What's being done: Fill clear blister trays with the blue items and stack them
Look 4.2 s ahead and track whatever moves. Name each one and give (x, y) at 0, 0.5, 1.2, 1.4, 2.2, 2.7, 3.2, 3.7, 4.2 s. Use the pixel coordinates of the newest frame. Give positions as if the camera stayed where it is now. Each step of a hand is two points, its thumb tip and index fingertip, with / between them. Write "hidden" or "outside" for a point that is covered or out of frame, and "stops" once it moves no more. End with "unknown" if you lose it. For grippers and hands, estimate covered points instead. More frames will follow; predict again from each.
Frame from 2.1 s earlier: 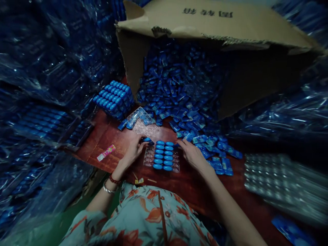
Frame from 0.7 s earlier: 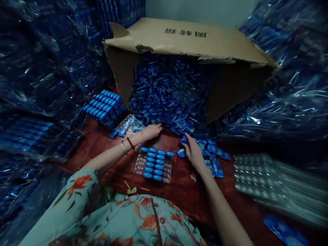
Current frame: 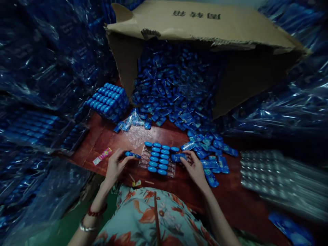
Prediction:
clear blister tray: (135, 127) (135, 127) (135, 127) (135, 127) (134, 121) (115, 145) (96, 148) stops
small blue item: (133, 155) (142, 148) (145, 148) (147, 147) (145, 145) stops
small blue item: (179, 158) (180, 158) (172, 155) stops
small blue item: hidden hidden hidden hidden hidden hidden hidden (148, 122) (120, 143)
small blue item: hidden hidden hidden hidden hidden hidden (155, 126) (156, 128) (195, 149)
left hand: (132, 155)/(131, 151) (141, 151)/(144, 145) (139, 153)/(147, 151) (142, 151)/(147, 151) (135, 131)/(121, 125) (103, 148)/(101, 140) (114, 142)/(115, 135) (148, 129)/(152, 123) (123, 145)/(121, 140)
right hand: (181, 157)/(182, 153) (178, 160)/(179, 150) (177, 160)/(169, 154) (175, 158)/(166, 154) (172, 158)/(169, 148) (180, 132)/(179, 126) (163, 130)/(163, 121) (162, 130)/(157, 122) (193, 152)/(193, 144)

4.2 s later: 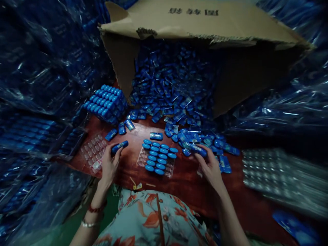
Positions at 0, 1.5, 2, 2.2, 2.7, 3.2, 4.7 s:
small blue item: (119, 146) (142, 152) stops
small blue item: (196, 150) (170, 158) stops
small blue item: (130, 125) (130, 119) (129, 137) (128, 144) (131, 155) (140, 158) (140, 156)
small blue item: (156, 136) (154, 136) (192, 158) (179, 166) (171, 165) (168, 165) (168, 162)
left hand: (122, 148)/(121, 143) (137, 126)/(133, 118) (130, 140)/(129, 131) (130, 146)/(128, 138) (132, 156)/(130, 150) (135, 162)/(143, 155) (133, 159)/(140, 153)
right hand: (195, 153)/(194, 145) (156, 135)/(155, 130) (194, 160)/(191, 154) (184, 169)/(182, 163) (174, 168)/(169, 165) (174, 161)/(172, 156) (244, 190)/(261, 184)

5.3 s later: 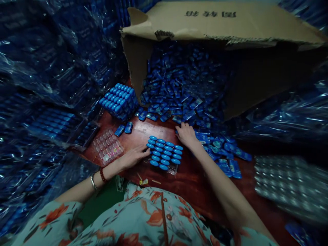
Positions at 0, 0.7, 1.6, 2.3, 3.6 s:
small blue item: (129, 127) (130, 125) (144, 159) (148, 156) (150, 153)
small blue item: (179, 131) (193, 160) (176, 164) stops
small blue item: hidden hidden (188, 141) (188, 141) (191, 169)
left hand: (147, 154)/(153, 155) (136, 126)/(134, 121) (141, 160)/(146, 158) (146, 162)/(150, 164) (132, 139)/(133, 135)
right hand: (178, 131)/(177, 128) (196, 159)/(199, 153) (180, 168)/(172, 163) (201, 158)/(189, 146) (192, 164)/(193, 162)

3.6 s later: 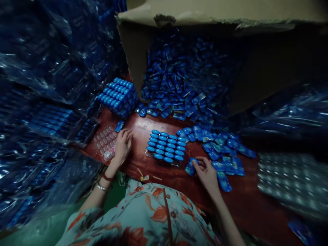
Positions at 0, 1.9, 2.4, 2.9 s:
clear blister tray with rows of blue items: (166, 148) (167, 149) (109, 105) (106, 87)
small blue item: (119, 126) (151, 155) hidden hidden
small blue item: (192, 166) (179, 162) hidden hidden
left hand: (132, 136)/(133, 131) (146, 147)/(147, 138) unknown
right hand: (193, 161)/(195, 158) (185, 160)/(190, 148) (132, 100)/(132, 84) (123, 71)/(123, 66)

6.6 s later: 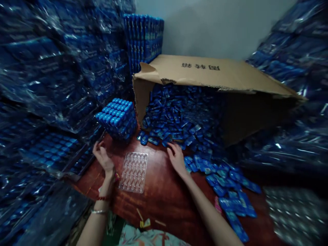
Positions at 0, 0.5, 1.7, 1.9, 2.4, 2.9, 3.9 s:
clear blister tray: (134, 172) (162, 187) (172, 201) (175, 198) (183, 200) stops
small blue item: hidden (169, 159) (159, 165) (154, 162) (160, 161) (163, 178) (165, 175)
small blue item: hidden (184, 175) (184, 175) (184, 175) (181, 172) (184, 183) (175, 177)
left hand: (105, 146)/(101, 141) (161, 175)/(159, 164) (162, 168)/(159, 161) (157, 165)/(155, 157) (163, 162)/(164, 157) (163, 181)/(168, 177) (170, 175)/(173, 169)
right hand: (168, 147)/(166, 141) (191, 164)/(186, 159) (181, 200)/(179, 194) (181, 187)/(174, 180) (182, 174)/(180, 167) (189, 187)/(187, 178) (185, 179)/(180, 170)

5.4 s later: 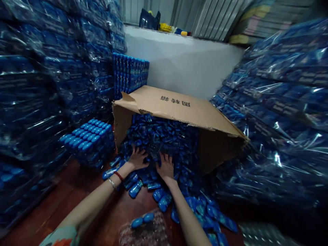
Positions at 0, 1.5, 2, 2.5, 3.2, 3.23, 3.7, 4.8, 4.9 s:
small blue item: hidden (123, 229) (121, 215) (112, 218) outside outside (129, 244) (117, 245) (117, 245)
small blue item: hidden (144, 189) (160, 210) outside outside outside outside outside outside
small blue item: hidden hidden hidden (165, 241) (165, 241) (165, 241) (165, 241) (153, 245) (153, 241)
left hand: (148, 164)/(147, 156) (119, 231)/(124, 212) (118, 220)/(122, 205) (107, 222)/(110, 215) outside/(132, 245) outside outside outside/(95, 237) outside
right hand: (158, 164)/(159, 153) (148, 192)/(142, 185) (157, 213)/(159, 201) outside outside outside outside outside/(155, 224) outside/(152, 224)

